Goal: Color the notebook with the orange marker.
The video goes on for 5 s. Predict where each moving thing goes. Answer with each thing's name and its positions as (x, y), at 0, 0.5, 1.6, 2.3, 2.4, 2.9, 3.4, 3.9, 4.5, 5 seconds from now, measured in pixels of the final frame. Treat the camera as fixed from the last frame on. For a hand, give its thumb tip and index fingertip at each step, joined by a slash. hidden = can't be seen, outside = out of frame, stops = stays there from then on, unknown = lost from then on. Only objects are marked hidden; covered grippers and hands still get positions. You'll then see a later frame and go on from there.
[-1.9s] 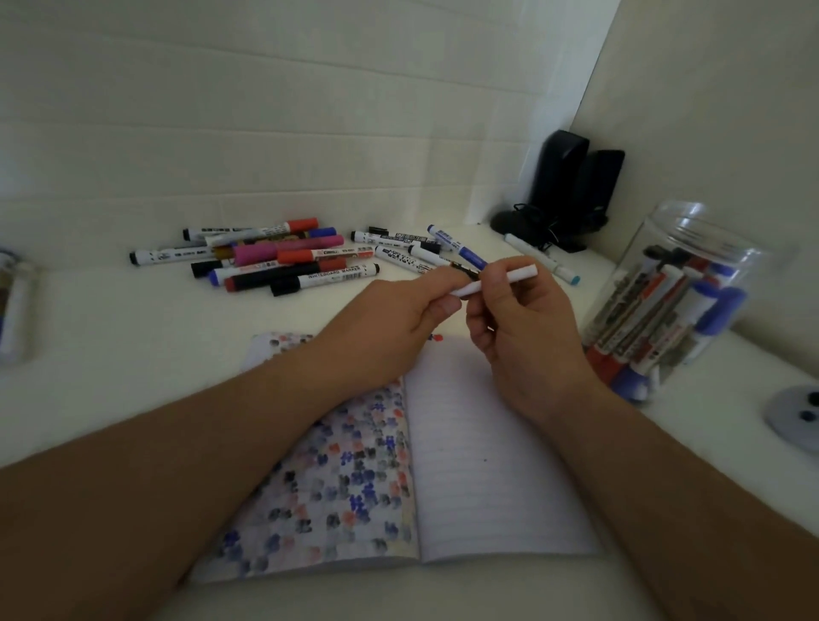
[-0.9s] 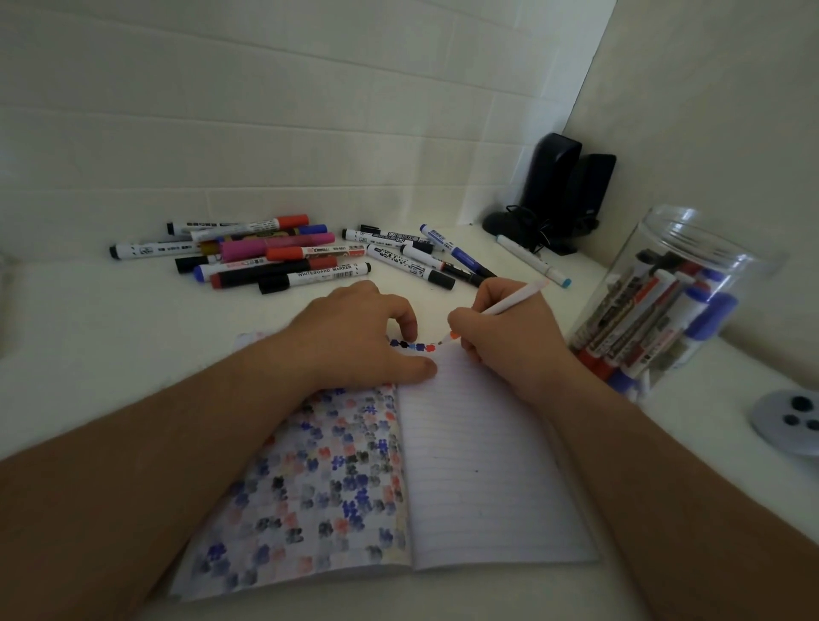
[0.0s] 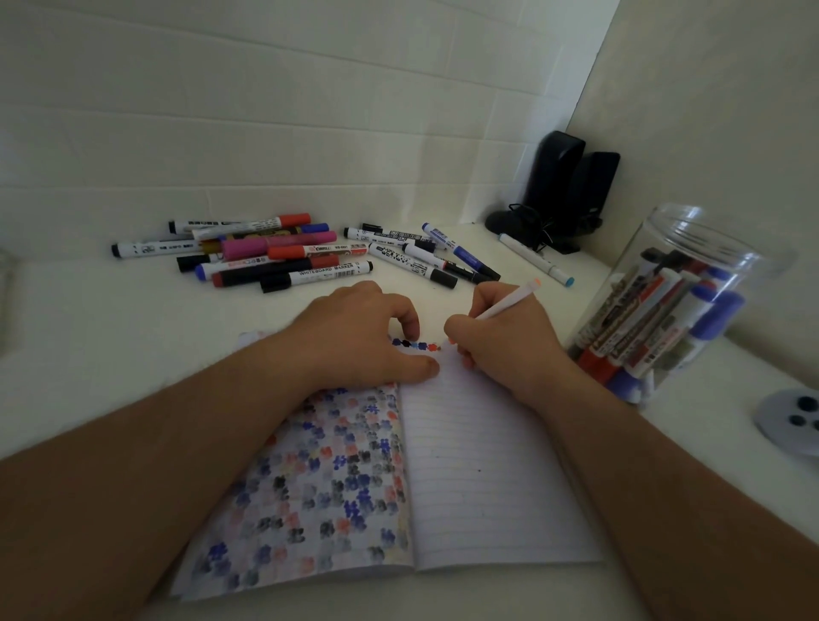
thin white marker with orange band: (490, 312) (491, 313) (528, 298) (495, 303) (487, 303) (484, 292) (786, 110) (759, 269) hidden hidden
small white marker cap: hidden hidden (388, 290) (415, 306) (417, 305) (424, 302) (637, 202) hidden hidden hidden
left hand: (441, 367)/(417, 338) (441, 367)/(417, 338) (386, 290)/(408, 273) (422, 308)/(429, 299) (424, 310)/(431, 302) (421, 307)/(435, 304) (445, 321)/(457, 298) (440, 316)/(451, 299) (438, 311)/(447, 314) (436, 309)/(446, 312)
right hand: (452, 328)/(472, 327) (457, 328)/(478, 326) (495, 275)/(490, 288) (487, 297)/(478, 300) (479, 296)/(467, 301) (480, 276)/(465, 297) (756, 107)/outside (789, 211)/(814, 215) (686, 280)/(716, 295) (646, 231)/(724, 134)

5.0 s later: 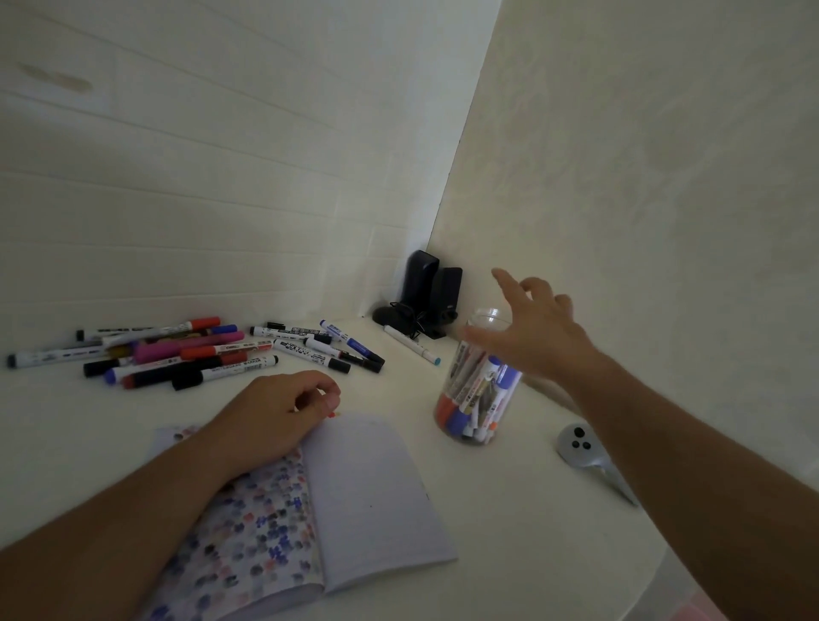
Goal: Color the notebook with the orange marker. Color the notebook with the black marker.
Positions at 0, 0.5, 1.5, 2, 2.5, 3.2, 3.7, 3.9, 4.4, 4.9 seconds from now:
clear plastic jar of markers: (479, 380) (447, 320) (452, 339) (477, 375) (481, 369) stops
black marker with bold lettering on white barrel: (311, 355) (311, 355) (311, 355) (311, 355) (311, 355) (343, 352) (372, 381) (377, 382) (389, 381) (383, 383)
black marker cap: (339, 366) (339, 366) (339, 366) (339, 366) (339, 366) (332, 396) (322, 399) (317, 401) hidden hidden
left hand: (333, 391)/(340, 393) (332, 395)/(340, 393) (332, 395)/(340, 393) (332, 397)/(341, 393) (308, 384)/(321, 382) (328, 371)/(326, 367) (355, 393)/(335, 397) (360, 408)/(332, 394) (333, 439)/(318, 410) (333, 438)/(316, 413)
right hand: (463, 331)/(497, 274) (436, 350)/(440, 298) (454, 337)/(468, 266) (478, 350)/(471, 311) (414, 314)/(404, 296) (333, 371)/(329, 355) (335, 374)/(357, 389) (341, 376)/(362, 388) (352, 397)/(367, 396) (350, 400)/(365, 400)

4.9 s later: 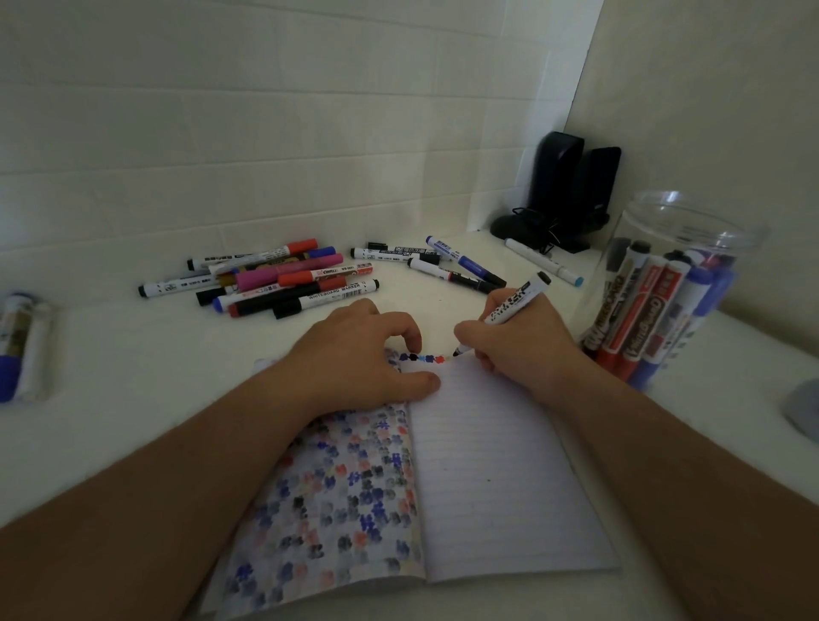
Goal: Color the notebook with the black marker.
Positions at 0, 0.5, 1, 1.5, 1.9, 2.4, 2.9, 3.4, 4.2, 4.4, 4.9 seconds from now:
black marker with bold lettering on white barrel: (504, 312) (506, 313) (506, 311) (508, 312) (516, 307) (502, 299) (471, 311) (468, 295) (265, 326) (210, 334) (65, 356)
black marker cap: hidden hidden hidden hidden hidden (396, 308) (405, 316) (405, 296) (238, 340) (193, 352) (71, 385)
left hand: (440, 379)/(420, 348) (440, 380)/(421, 348) (442, 379)/(421, 349) (441, 380)/(422, 349) (394, 318)/(419, 298) (417, 317)/(410, 307) (427, 324)/(433, 312) (416, 302)/(424, 291) (104, 360)/(61, 400) (119, 344)/(120, 345) (322, 301)/(304, 305)
right hand: (462, 332)/(481, 333) (466, 334)/(485, 332) (464, 331)/(484, 329) (466, 331)/(487, 329) (459, 317)/(486, 322) (512, 296)/(499, 292) (470, 302)/(459, 307) (465, 279)/(453, 296) (332, 482)/(321, 412) stops

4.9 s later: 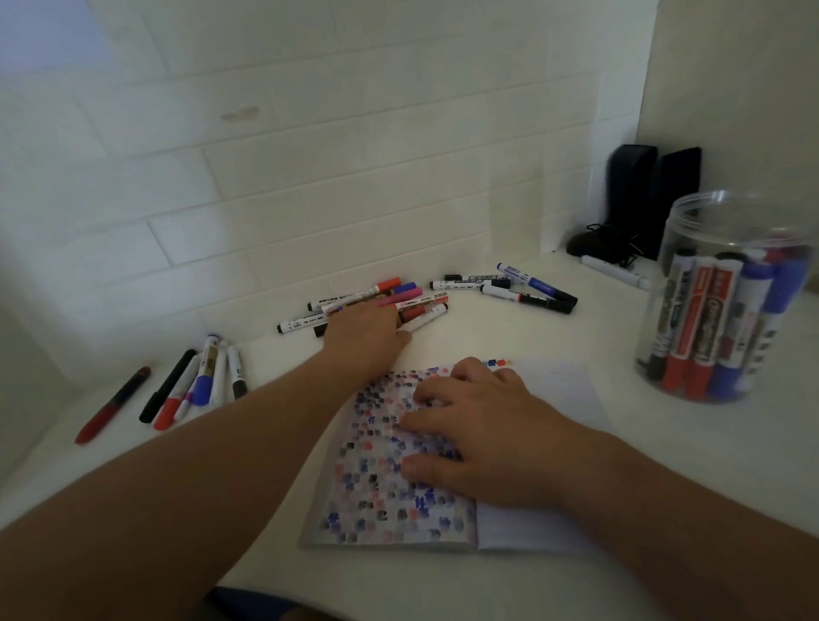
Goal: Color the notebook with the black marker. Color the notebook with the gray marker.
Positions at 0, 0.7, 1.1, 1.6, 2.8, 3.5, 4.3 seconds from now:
gray-ink marker with white barrel and black end: (413, 323) (559, 307) (559, 311) (572, 327) (568, 333) (569, 333) (587, 309)
left hand: (403, 328)/(390, 332) (525, 325)/(544, 305) (525, 332)/(526, 292) (508, 386)/(502, 356) (509, 387)/(501, 364) (508, 387)/(501, 364) (467, 330)/(471, 311)
right hand: (401, 463)/(395, 415) (518, 292)/(508, 298) (539, 289)/(513, 301) (535, 342)/(543, 342) (533, 350)/(549, 349) (535, 352)/(551, 350) (543, 311)/(556, 311)

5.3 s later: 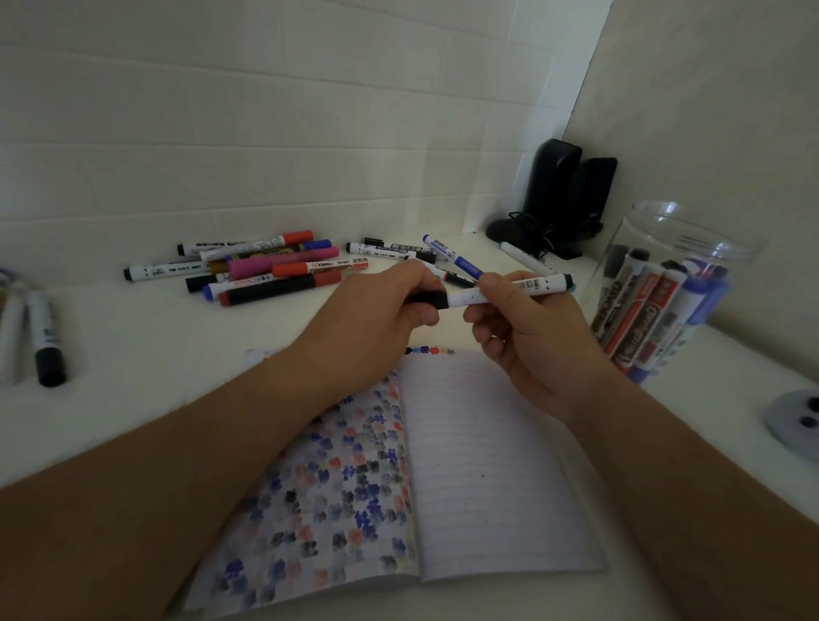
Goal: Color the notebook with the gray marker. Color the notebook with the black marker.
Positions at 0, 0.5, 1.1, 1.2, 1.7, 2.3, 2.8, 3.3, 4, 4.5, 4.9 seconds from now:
gray-ink marker with white barrel and black end: (493, 292) (547, 228) (694, 234) (675, 275) hidden hidden hidden hidden hidden hidden hidden
black marker cap: (429, 300) (479, 268) hidden hidden hidden hidden hidden hidden hidden hidden hidden
marker with black-and-white barrel: (445, 274) (445, 274) (445, 274) (445, 274) (445, 274) (440, 300) (513, 316) (503, 321) (553, 307) (517, 314) (513, 316)
black marker cap: (480, 290) (480, 290) (480, 290) (480, 290) (480, 290) (462, 313) (445, 335) (438, 334) (408, 321) (391, 313) (392, 313)
left hand: (430, 304)/(440, 293) (441, 334)/(451, 283) (433, 332)/(444, 296) (432, 331)/(443, 300) (415, 330)/(429, 323) (417, 325)/(429, 319) (471, 343)/(450, 337) (462, 338)/(443, 344) (446, 389)/(449, 316) (445, 393)/(436, 348) (446, 394)/(437, 349)
right hand: (483, 278)/(473, 294) (524, 230)/(556, 193) (708, 186)/(689, 183) (700, 212)/(672, 231) (547, 208)/(529, 206) (441, 299)/(468, 305) (457, 306)/(481, 326) (454, 312)/(474, 330) (503, 291)/(507, 308) (470, 330)/(493, 336) (467, 335)/(490, 338)

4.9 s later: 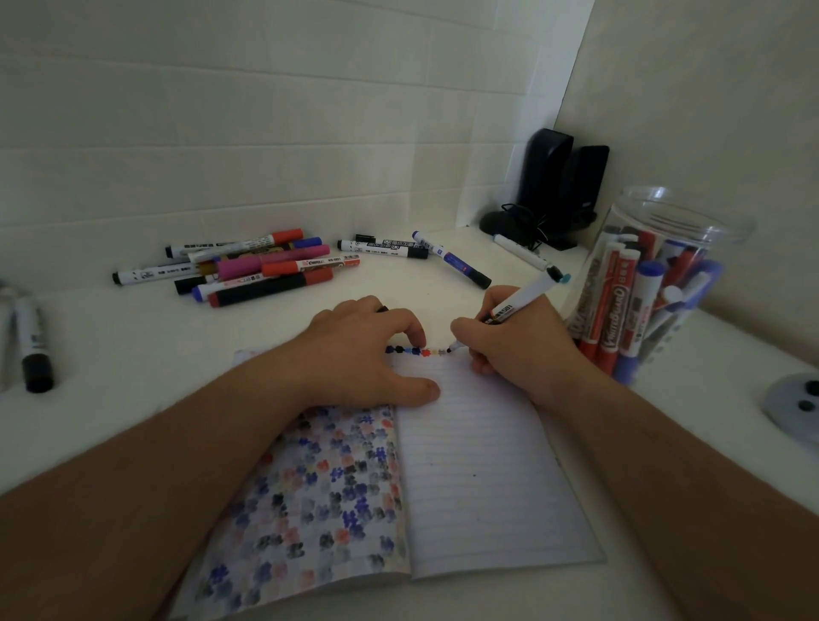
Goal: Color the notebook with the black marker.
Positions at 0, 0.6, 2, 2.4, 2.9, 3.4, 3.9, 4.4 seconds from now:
marker with black-and-white barrel: (505, 309) (506, 308) (524, 302) (506, 297) (478, 299) (408, 272) (71, 309) (33, 362)
black marker cap: (383, 309) (382, 310) (383, 295) (400, 303) (400, 301) (252, 320) (83, 342) (40, 379)
left hand: (438, 388)/(429, 344) (437, 390)/(428, 345) (392, 305)/(390, 286) (412, 316)/(416, 293) (412, 308)/(420, 285) (396, 313)/(399, 301) (117, 332)/(95, 355) (95, 313)/(90, 316)
right hand: (459, 329)/(483, 331) (465, 332)/(488, 332) (466, 303)/(480, 307) (494, 293)/(477, 293) (468, 289)/(461, 299) (399, 308)/(394, 279) (338, 475)/(316, 423) (331, 453)/(319, 414)

